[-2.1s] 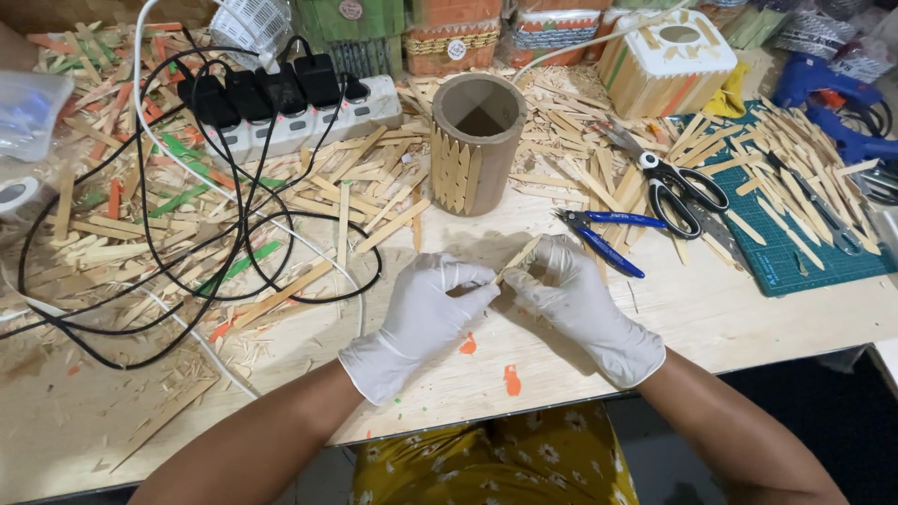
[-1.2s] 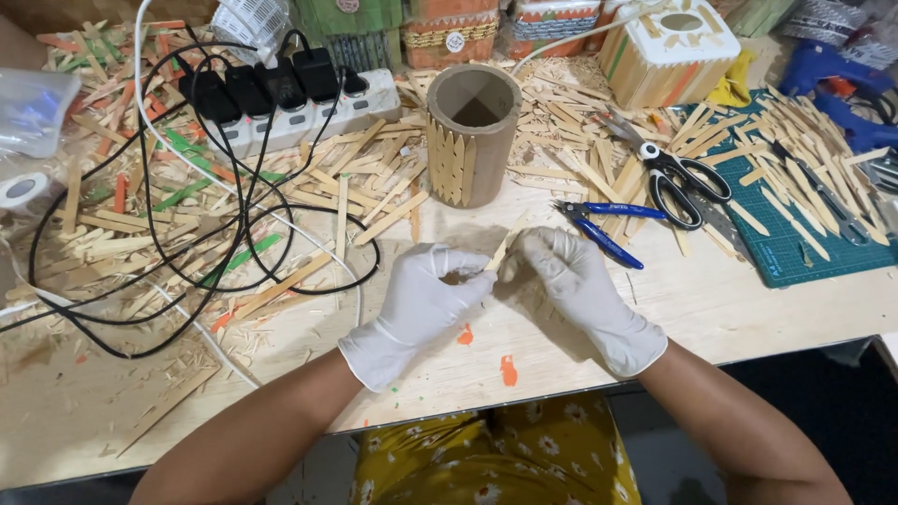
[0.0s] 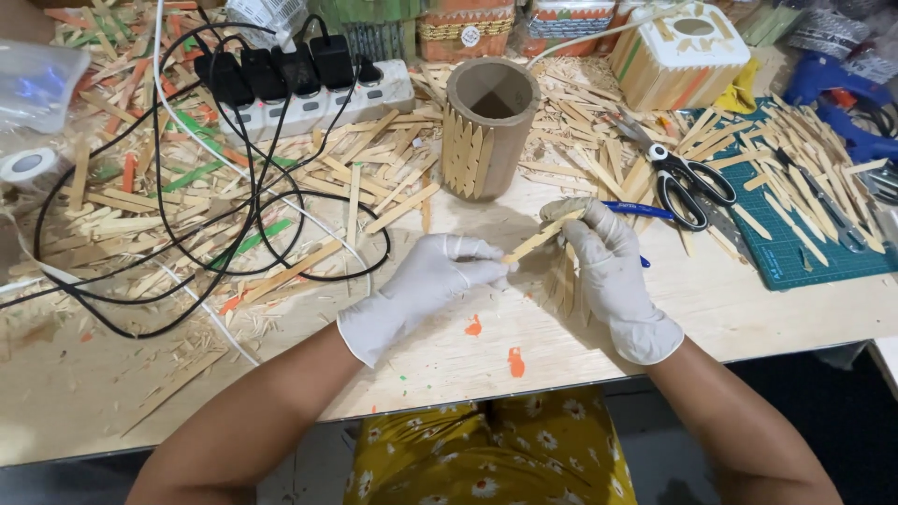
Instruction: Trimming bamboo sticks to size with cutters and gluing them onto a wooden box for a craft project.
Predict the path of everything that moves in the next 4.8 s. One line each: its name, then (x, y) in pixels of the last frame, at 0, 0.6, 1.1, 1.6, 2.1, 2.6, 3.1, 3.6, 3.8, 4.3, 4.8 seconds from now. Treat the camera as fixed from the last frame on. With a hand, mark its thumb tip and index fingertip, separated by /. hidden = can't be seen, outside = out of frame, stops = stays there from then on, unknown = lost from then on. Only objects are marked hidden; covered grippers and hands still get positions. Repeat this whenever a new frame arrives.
pointed bamboo stick: (542, 237) (538, 240) (544, 236) (368, 128) (354, 157) (345, 156) outside outside outside (28, 262) (292, 139)
black hot glue gun: hidden hidden hidden outside outside outside outside outside outside (53, 112) (423, 155)
left hand: (509, 269)/(508, 258) (503, 270)/(502, 259) (501, 273)/(502, 261) (335, 177)/(333, 166) (342, 212)/(336, 196) (323, 214)/(314, 199) outside outside outside (59, 350)/(38, 351) (284, 201)/(276, 191)
right hand: (557, 220)/(548, 212) (544, 225)/(548, 219) (559, 212)/(559, 203) (480, 230)/(473, 222) (398, 272)/(401, 266) (415, 273)/(414, 265) (172, 322)/(161, 303) outside outside (75, 178)/(62, 100) (419, 188)/(415, 176)

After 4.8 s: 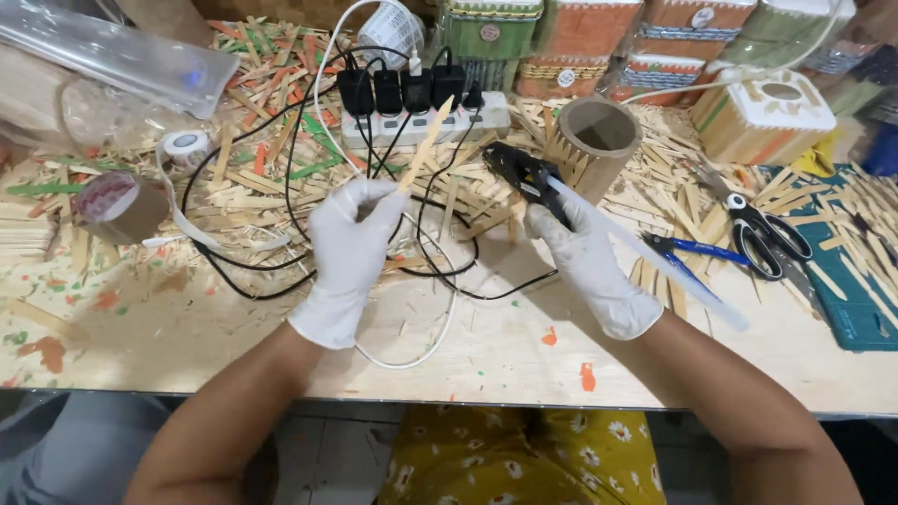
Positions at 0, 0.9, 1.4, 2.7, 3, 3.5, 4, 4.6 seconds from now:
pointed bamboo stick: (425, 146) (459, 196) (462, 202) stops
black hot glue gun: (525, 175) (529, 196) (523, 199) stops
left hand: (406, 197)/(402, 188) (436, 227)/(435, 213) (438, 229)/(435, 217) stops
right hand: (522, 203)/(518, 192) (541, 221)/(542, 232) (534, 224)/(534, 235) (537, 221)/(543, 241) (532, 230)/(539, 240) stops

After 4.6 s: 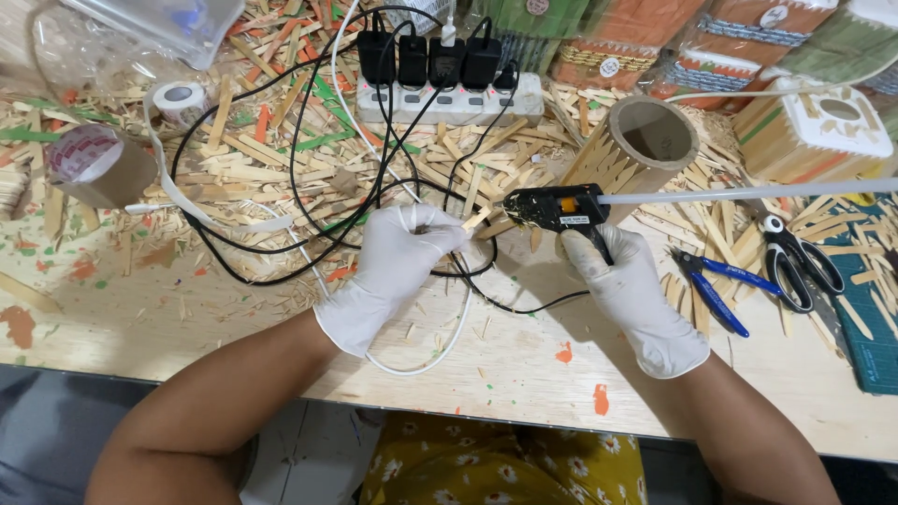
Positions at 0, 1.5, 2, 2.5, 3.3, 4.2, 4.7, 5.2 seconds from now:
pointed bamboo stick: (492, 206) (504, 210) (510, 225) (509, 221) (505, 223) (508, 210) (435, 117) (411, 87)
black hot glue gun: (556, 208) (591, 222) (574, 226) (571, 218) (566, 220) (563, 222) (540, 218) (475, 205)
left hand: (464, 236)/(463, 222) (460, 245)/(462, 243) (473, 257)/(473, 250) (473, 258)/(475, 245) (475, 258)/(474, 246) (473, 255)/(474, 250) (418, 177)/(413, 165) (394, 152)/(387, 141)
right hand: (558, 238)/(565, 258) (611, 243)/(599, 236) (594, 248)/(619, 284) (580, 245)/(595, 280) (574, 244)/(590, 278) (566, 241)/(580, 266) (551, 241)/(551, 228) (504, 248)/(506, 198)

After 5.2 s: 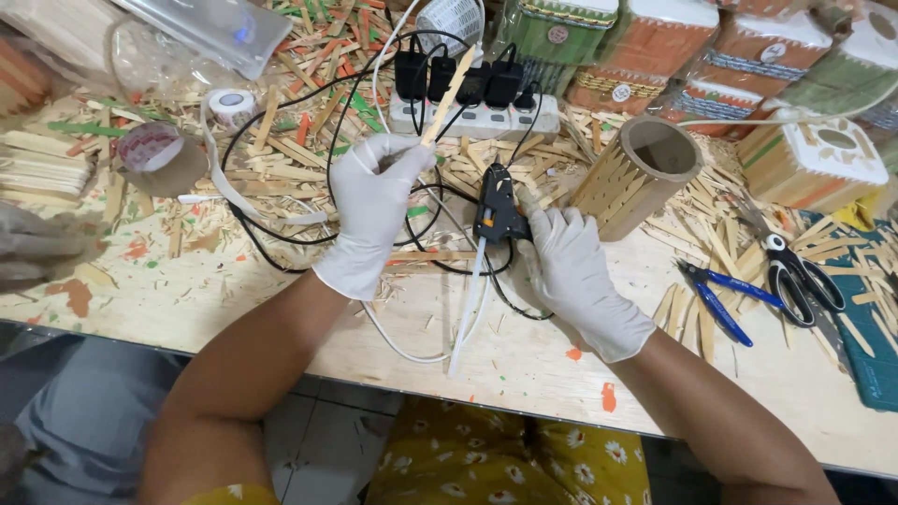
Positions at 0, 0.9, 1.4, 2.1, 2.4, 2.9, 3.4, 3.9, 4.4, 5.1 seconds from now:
pointed bamboo stick: (449, 95) (545, 167) (672, 240) (739, 205) (767, 215) (687, 203) (631, 208) (627, 212) (623, 216) (634, 217)
black hot glue gun: (497, 208) (472, 190) stops
brown tube partly covered with bamboo sticks: (636, 178) (636, 178) (636, 178) (641, 193) (654, 206) (640, 200) (624, 202) stops
left hand: (430, 152)/(424, 141) (514, 222)/(512, 210) (593, 270)/(598, 264) (626, 202)/(659, 177) (657, 209)/(669, 166) (649, 211)/(639, 166) (623, 216)/(627, 180) (628, 228)/(633, 193) (629, 226)/(628, 180) (621, 223)/(612, 191)
right hand: (522, 248)/(525, 201) (525, 214)/(526, 201) (627, 259)/(637, 265) (714, 240)/(711, 232) (712, 241)/(734, 228) (684, 242)/(701, 231) (660, 226)/(671, 215) (645, 236)/(650, 222) (637, 238)/(643, 227) (659, 230)/(666, 252)

